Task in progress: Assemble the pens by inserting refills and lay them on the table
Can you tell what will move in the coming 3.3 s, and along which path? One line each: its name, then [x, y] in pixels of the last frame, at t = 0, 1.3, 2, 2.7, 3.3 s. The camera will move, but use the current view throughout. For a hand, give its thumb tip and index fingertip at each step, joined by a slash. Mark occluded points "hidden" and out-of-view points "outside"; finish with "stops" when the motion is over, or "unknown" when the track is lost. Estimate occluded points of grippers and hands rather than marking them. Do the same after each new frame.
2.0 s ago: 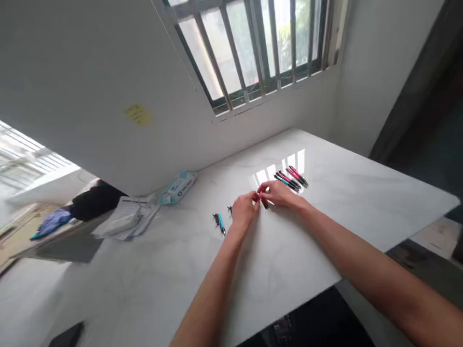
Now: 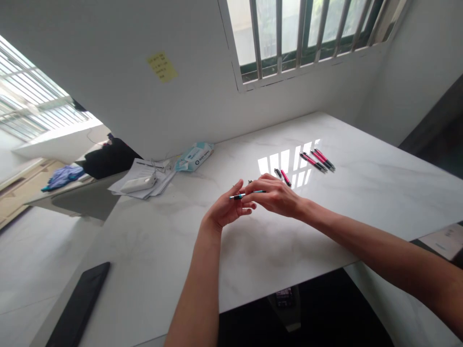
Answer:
teal pen barrel: [245, 195] [256, 186] [257, 184] [257, 187] [255, 190]
small silver pen tip: hidden hidden [265, 174] [263, 175] [278, 161]
left hand: [244, 180]/[252, 193] [264, 185]/[260, 195] [260, 181]/[253, 198] stops
right hand: [254, 195]/[245, 204] [267, 168]/[282, 179] [266, 173]/[268, 177] [266, 175]/[264, 175] [279, 162]/[279, 160]

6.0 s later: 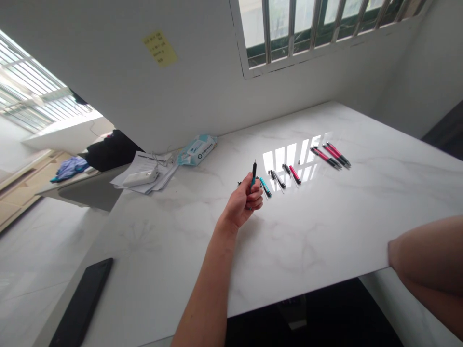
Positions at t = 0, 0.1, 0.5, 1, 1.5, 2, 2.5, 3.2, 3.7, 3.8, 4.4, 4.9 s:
teal pen barrel: [252, 182] [253, 181] [255, 182] [250, 173] [262, 181] [261, 182] [260, 182] [260, 183] [260, 183] [261, 182] [266, 188] [258, 181]
black pen grip section: [255, 169] [255, 168] [256, 168] [250, 161] [270, 167] [261, 165] [260, 166] [261, 163] [260, 163] [260, 162] [283, 139] [309, 149]
thin pen refill: hidden hidden hidden hidden hidden hidden hidden hidden hidden hidden [268, 170] [256, 162]
left hand: [256, 172]/[252, 191] [256, 172]/[252, 191] [256, 173]/[254, 192] [249, 170]/[256, 180] [265, 177]/[266, 191] [262, 171]/[262, 187] [262, 172]/[264, 188] [261, 171]/[264, 188] [261, 172]/[264, 187] [262, 173]/[264, 188] [268, 176]/[269, 191] [261, 177]/[263, 186]

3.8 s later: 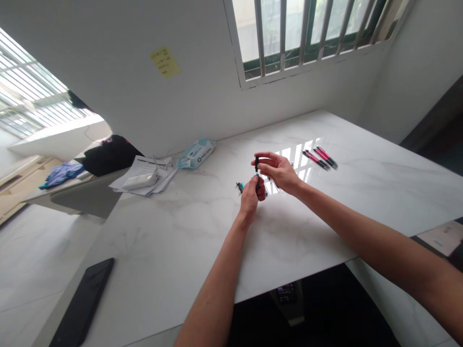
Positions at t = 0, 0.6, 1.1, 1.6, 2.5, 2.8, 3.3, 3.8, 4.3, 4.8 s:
teal pen barrel: [258, 181] [262, 186] [256, 180] [257, 181] [255, 181] [246, 179] [238, 181] [242, 180] [271, 172] [289, 159]
black pen grip section: [257, 163] [276, 142] [301, 152] [294, 162] stops
thin pen refill: hidden [264, 170] [253, 163] [256, 167] [280, 157] [261, 176] [289, 160] hidden hidden hidden
left hand: [258, 172]/[261, 186] [264, 175]/[265, 189] [258, 176]/[260, 185] [260, 176]/[261, 187] [265, 181]/[262, 188] [260, 176]/[257, 175] [251, 176]/[249, 177] [257, 179]/[254, 179] [275, 175]/[276, 174] [288, 162]/[287, 161]
right hand: [259, 166]/[256, 156] [276, 144]/[277, 141] [297, 155]/[298, 152] [292, 164]/[292, 162] [274, 162]/[270, 163] [263, 183]/[261, 180] [287, 166]/[287, 161] [304, 163]/[299, 165] [304, 160]/[296, 162] [303, 158]/[295, 160]

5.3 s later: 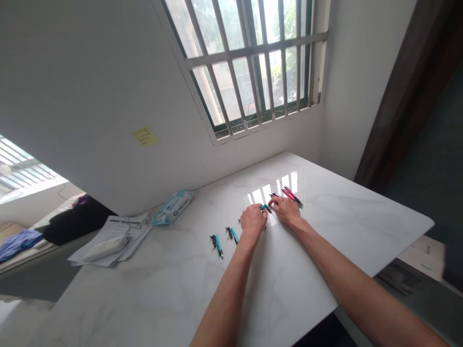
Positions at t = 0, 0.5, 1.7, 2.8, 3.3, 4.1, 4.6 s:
teal pen barrel: [263, 207] [266, 208] [231, 222] [237, 222] [251, 219] [280, 210] [277, 209]
left hand: [263, 210]/[263, 212] [259, 214]/[262, 213] [232, 223]/[240, 219] [232, 223]/[230, 224] [249, 227]/[248, 225] [247, 231]/[245, 228] [246, 232]/[246, 230]
right hand: [276, 203]/[270, 205] [276, 202]/[270, 204] [262, 206]/[255, 205] [244, 221]/[245, 216] [251, 210]/[251, 205] [282, 213]/[281, 206] [278, 216]/[278, 210]

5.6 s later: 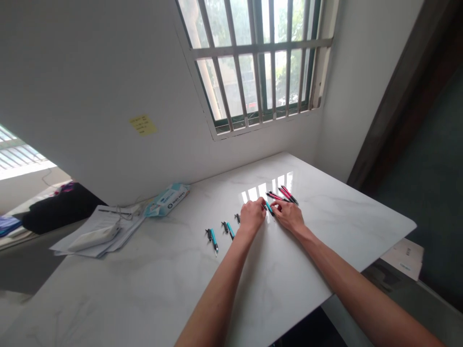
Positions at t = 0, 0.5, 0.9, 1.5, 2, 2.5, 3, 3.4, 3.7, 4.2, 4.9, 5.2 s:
pink pen barrel: [276, 197] [276, 197] [276, 197] [282, 199] [265, 189] [212, 240] [215, 240] [214, 241] [213, 243] [200, 238] [204, 242] [216, 241]
black pen grip section: hidden hidden hidden hidden [273, 196] [214, 239] [216, 238] [216, 239] [214, 239] [202, 232] [206, 233] [219, 235]
small silver pen tip: hidden hidden hidden hidden hidden hidden hidden [216, 236] [219, 228] [217, 273] [221, 273] [221, 273]
left hand: [263, 209]/[267, 205] [266, 210]/[266, 206] [229, 227]/[229, 228] [198, 242]/[199, 241] [209, 244]/[209, 239] [213, 245]/[215, 236] [213, 245]/[217, 235] [212, 243]/[218, 239] [209, 240]/[218, 242] [198, 237]/[203, 237] [206, 242]/[210, 242] [215, 244]/[218, 251]
right hand: [273, 206]/[272, 207] [275, 204]/[272, 205] [285, 204]/[279, 200] [289, 205]/[286, 202] [272, 196]/[273, 190] [212, 235]/[221, 233] [215, 233]/[224, 236] [215, 236]/[218, 232] [219, 231]/[224, 224] [227, 273]/[217, 277] [200, 248]/[228, 242] [206, 242]/[229, 246]

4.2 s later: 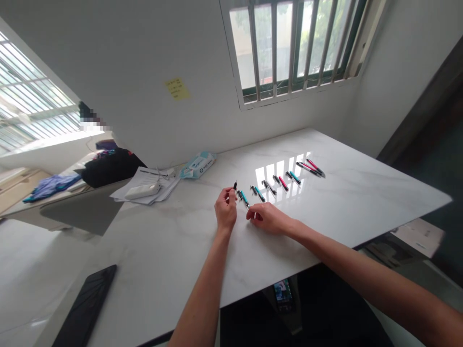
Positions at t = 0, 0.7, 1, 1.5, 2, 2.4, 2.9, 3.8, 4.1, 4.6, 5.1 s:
pink pen barrel: [231, 194] [236, 196] [246, 196] stops
black pen grip section: [235, 186] [241, 186] [252, 189] [251, 187] [252, 184] [251, 183] [249, 184] [249, 185] [249, 184] [252, 176] [261, 164]
left hand: [233, 190]/[235, 192] [240, 193]/[242, 196] [249, 195]/[250, 203] [248, 195]/[250, 201] [248, 194]/[251, 202] [249, 194]/[251, 201] [249, 193]/[252, 200] [250, 192]/[252, 199] [251, 192]/[253, 199] [251, 193]/[253, 198] [249, 196]/[251, 197]
right hand: [257, 221]/[248, 222] [237, 196]/[260, 195] [242, 192]/[260, 199] [246, 192]/[252, 196] [246, 189]/[247, 189] [249, 189]/[247, 179] [248, 189]/[244, 178] [250, 189]/[245, 179] [251, 189]/[246, 178] [253, 183]/[250, 170] [261, 168]/[261, 162]

